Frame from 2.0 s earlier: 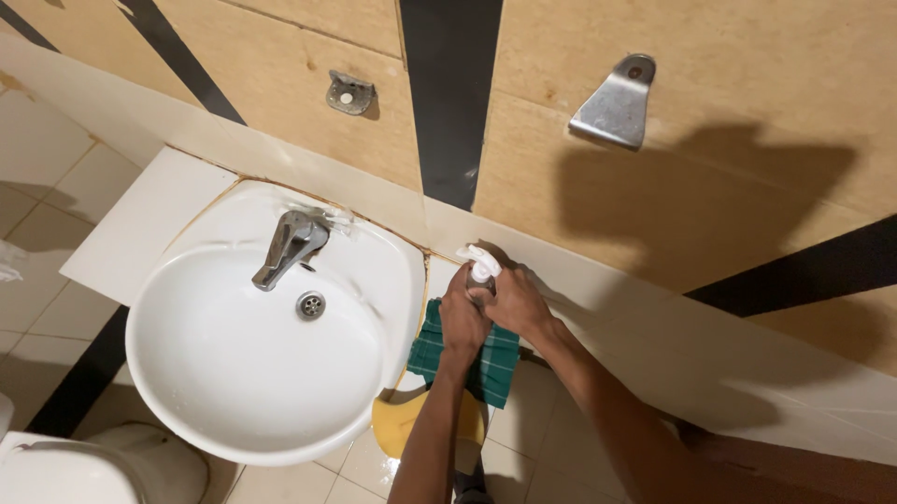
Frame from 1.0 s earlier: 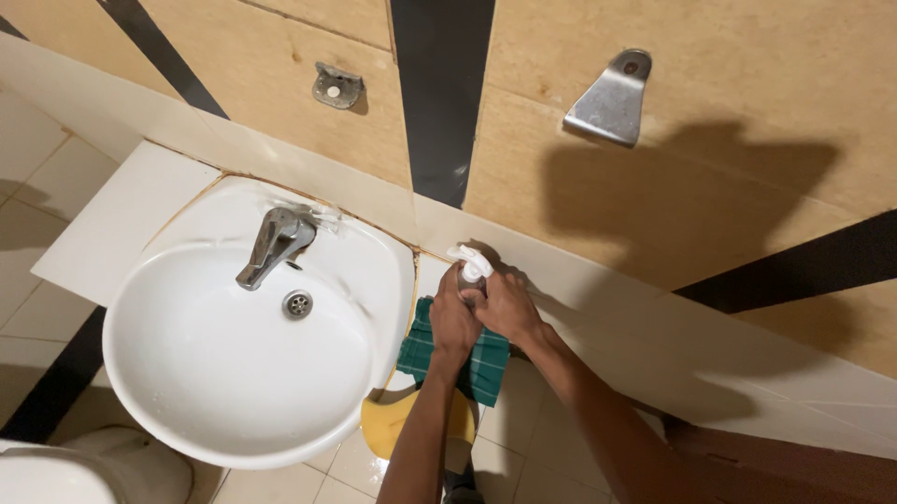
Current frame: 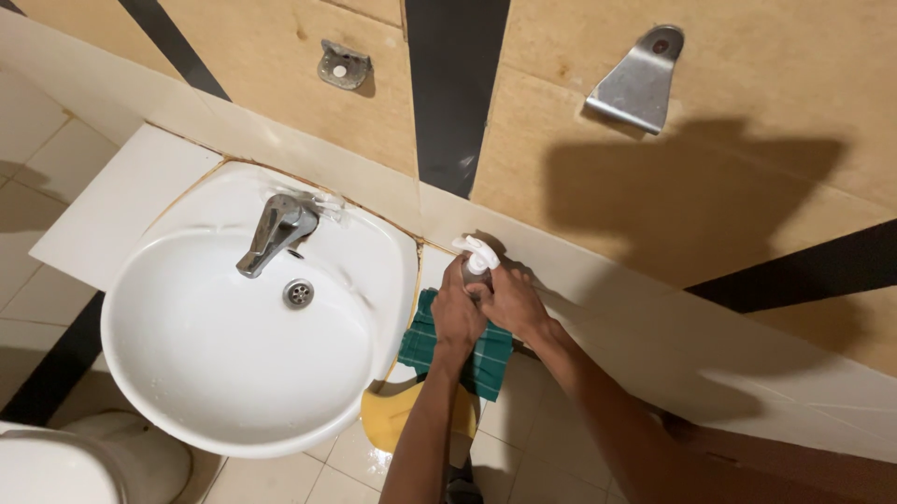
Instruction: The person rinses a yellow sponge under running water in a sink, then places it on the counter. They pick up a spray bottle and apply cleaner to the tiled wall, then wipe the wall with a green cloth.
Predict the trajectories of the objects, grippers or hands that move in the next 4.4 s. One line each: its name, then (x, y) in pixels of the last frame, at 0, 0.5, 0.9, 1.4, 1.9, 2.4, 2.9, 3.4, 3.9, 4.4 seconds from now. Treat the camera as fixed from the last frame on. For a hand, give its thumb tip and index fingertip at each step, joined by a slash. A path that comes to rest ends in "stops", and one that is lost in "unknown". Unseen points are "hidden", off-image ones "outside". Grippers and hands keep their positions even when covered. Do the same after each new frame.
green plaid cloth: (458, 347) (458, 347) (457, 340) (458, 337) (451, 339) (451, 339) (455, 332) (506, 347) (873, 466) hidden
left hand: (476, 284)/(462, 253) (475, 311)/(444, 257) (456, 362)/(444, 308) (450, 366)/(449, 310) (437, 358)/(443, 316) (437, 351)/(441, 316) (445, 348)/(442, 311) (479, 378)/(493, 322) (792, 476)/(839, 424) unknown
right hand: (472, 287)/(481, 262) (463, 308)/(484, 263) (467, 374)/(482, 310) (464, 376)/(478, 315) (458, 379)/(471, 319) (458, 377)/(470, 319) (467, 358)/(470, 314) (522, 376)/(527, 337) outside unknown

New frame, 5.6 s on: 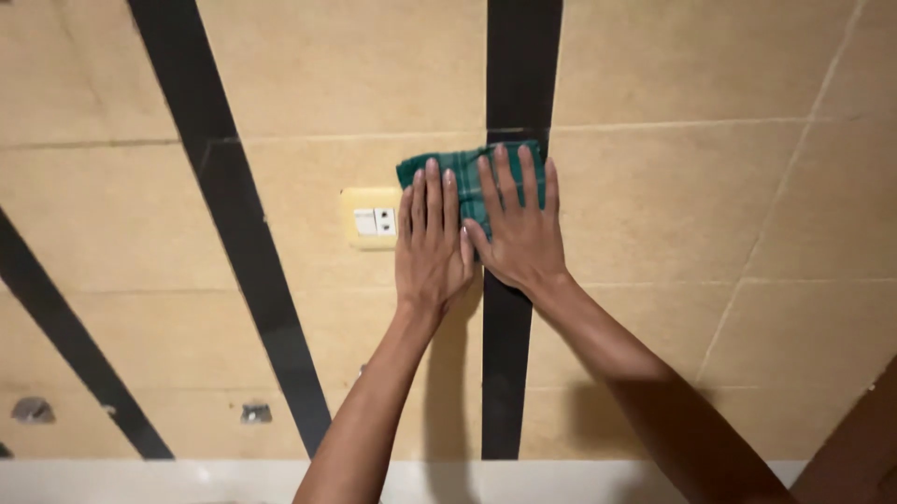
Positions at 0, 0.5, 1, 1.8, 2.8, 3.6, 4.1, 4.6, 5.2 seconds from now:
green plaid cloth: (469, 188) (531, 184) (722, 190) (840, 224) (563, 192) (518, 194) (640, 205) (829, 219) (761, 217)
left hand: (465, 228)/(444, 173) (531, 219)/(506, 159) (712, 230)/(701, 157) (820, 252)/(835, 179) (549, 222)/(539, 151) (518, 235)/(496, 169) (627, 238)/(622, 169) (811, 254)/(828, 178) (736, 246)/(750, 169)
right hand: (466, 221)/(485, 159) (532, 212)/(547, 147) (715, 220)/(753, 151) (814, 241)/(880, 184) (552, 216)/(589, 143) (516, 224)/(538, 158) (629, 230)/(671, 163) (801, 246)/(872, 185) (737, 247)/(804, 173)

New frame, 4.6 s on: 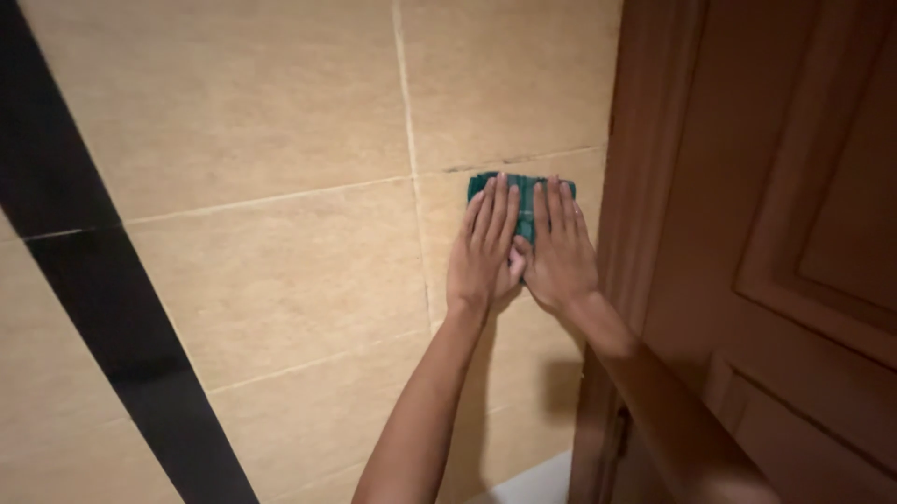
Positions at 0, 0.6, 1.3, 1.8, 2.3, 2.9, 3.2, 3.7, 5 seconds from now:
green plaid cloth: (523, 214) (474, 219) (327, 284) (386, 288) (513, 265) (576, 316) (552, 316) (430, 314) (464, 324)
left hand: (517, 242)/(509, 184) (465, 244)/(453, 182) (335, 313)/(297, 263) (398, 325)/(363, 273) (513, 299)/(497, 240) (545, 367)/(574, 282) (529, 373)/(545, 283) (430, 368)/(412, 282) (475, 377)/(443, 300)
right hand: (516, 238)/(543, 186) (467, 245)/(493, 181) (332, 314)/(332, 250) (398, 314)/(394, 258) (521, 287)/(527, 231) (563, 341)/(594, 290) (541, 365)/(570, 290) (416, 369)/(438, 288) (472, 362)/(470, 297)

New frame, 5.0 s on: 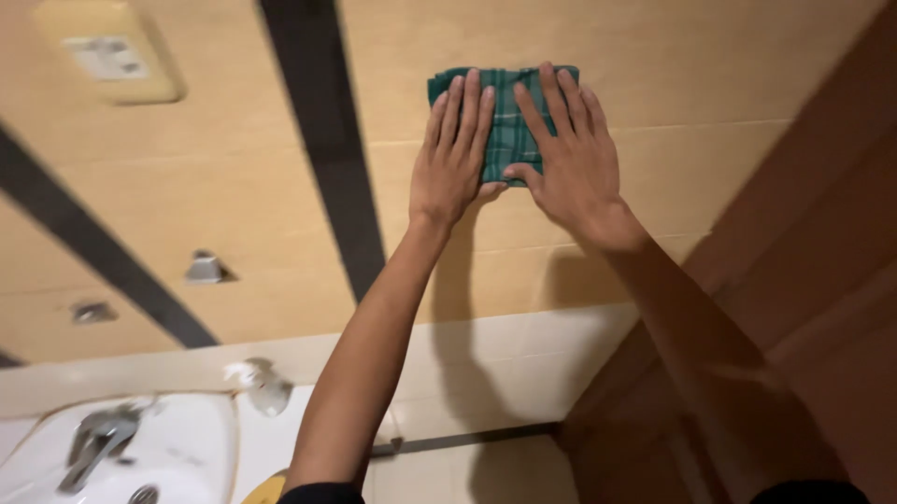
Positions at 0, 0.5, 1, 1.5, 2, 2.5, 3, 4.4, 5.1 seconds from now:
green plaid cloth: (505, 123) (647, 152) (642, 211) (551, 156) (350, 73) (356, 88) (341, 116) (385, 156) (619, 150)
left hand: (504, 189)/(484, 86) (603, 208)/(648, 112) (592, 245)/(655, 181) (518, 215)/(552, 121) (371, 137)/(321, 36) (370, 138)/(329, 61) (356, 165)/(315, 95) (415, 204)/(362, 147) (605, 186)/(609, 125)
right hand: (505, 170)/(521, 85) (618, 198)/(675, 120) (603, 248)/(668, 195) (516, 208)/(580, 139) (345, 108)/(358, 29) (360, 113)/(366, 51) (344, 138)/(348, 85) (396, 179)/(382, 133) (604, 176)/(641, 124)

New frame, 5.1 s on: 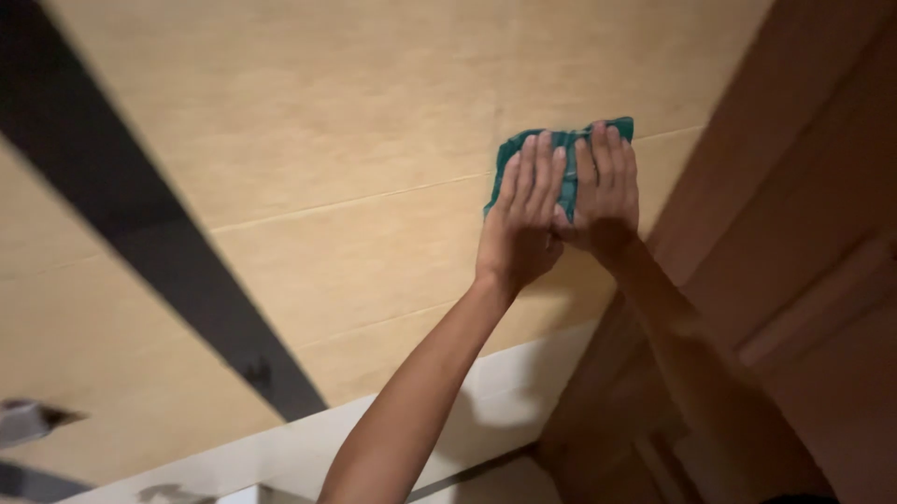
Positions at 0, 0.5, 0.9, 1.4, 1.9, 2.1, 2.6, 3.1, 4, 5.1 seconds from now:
green plaid cloth: (563, 171) (573, 216) (457, 238) (189, 293) (139, 313) (176, 297) (387, 262) (561, 243) (321, 306) (218, 359)
left hand: (553, 211)/(550, 147) (551, 232)/(598, 186) (437, 258)/(461, 218) (199, 338)/(156, 274) (133, 339)/(97, 307) (197, 327)/(135, 292) (395, 299)/(362, 250) (535, 266)/(551, 224) (289, 331)/(290, 291) (204, 397)/(186, 357)
right hand: (551, 196)/(583, 142) (554, 231)/(597, 193) (434, 276)/(480, 224) (211, 340)/(180, 274) (184, 341)/(120, 298) (223, 327)/(154, 281) (413, 301)/(383, 243) (541, 272)/(572, 219) (352, 341)/(326, 286) (268, 373)/(216, 344)

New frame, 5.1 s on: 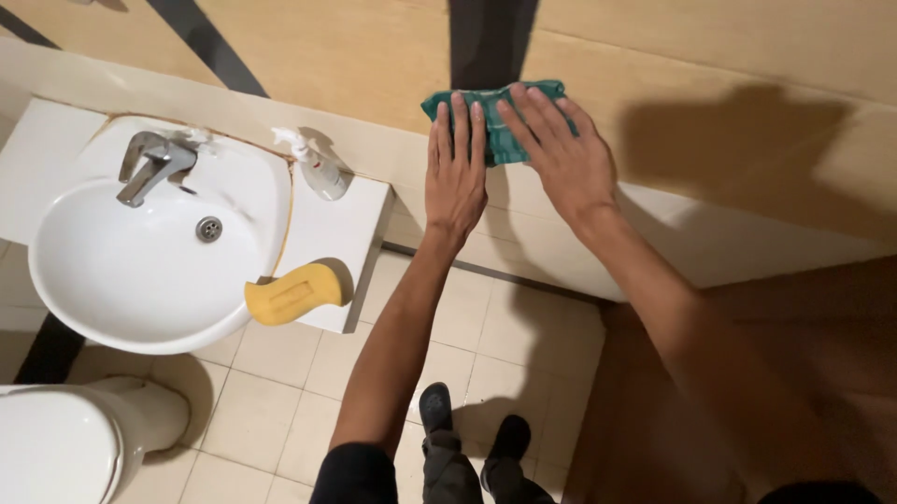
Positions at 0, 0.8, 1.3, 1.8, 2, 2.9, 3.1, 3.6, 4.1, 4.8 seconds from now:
green plaid cloth: (495, 122) outside (815, 229) (673, 145) (628, 102) (508, 164) (551, 181) (824, 214) outside (709, 199)
left hand: (462, 158)/(472, 105) (817, 166)/outside (757, 227)/(843, 212) (619, 159)/(679, 122) (558, 116)/(624, 75) (491, 192)/(487, 149) (515, 207)/(530, 166) (746, 245)/(810, 198) (894, 267)/outside (634, 207)/(705, 171)
right hand: (531, 159)/(507, 102) (830, 201)/outside (747, 253)/(840, 219) (636, 190)/(702, 137) (605, 155)/(662, 91) (523, 195)/(519, 146) (564, 213)/(566, 164) (811, 247)/(882, 201) (888, 271)/outside (655, 237)/(755, 187)

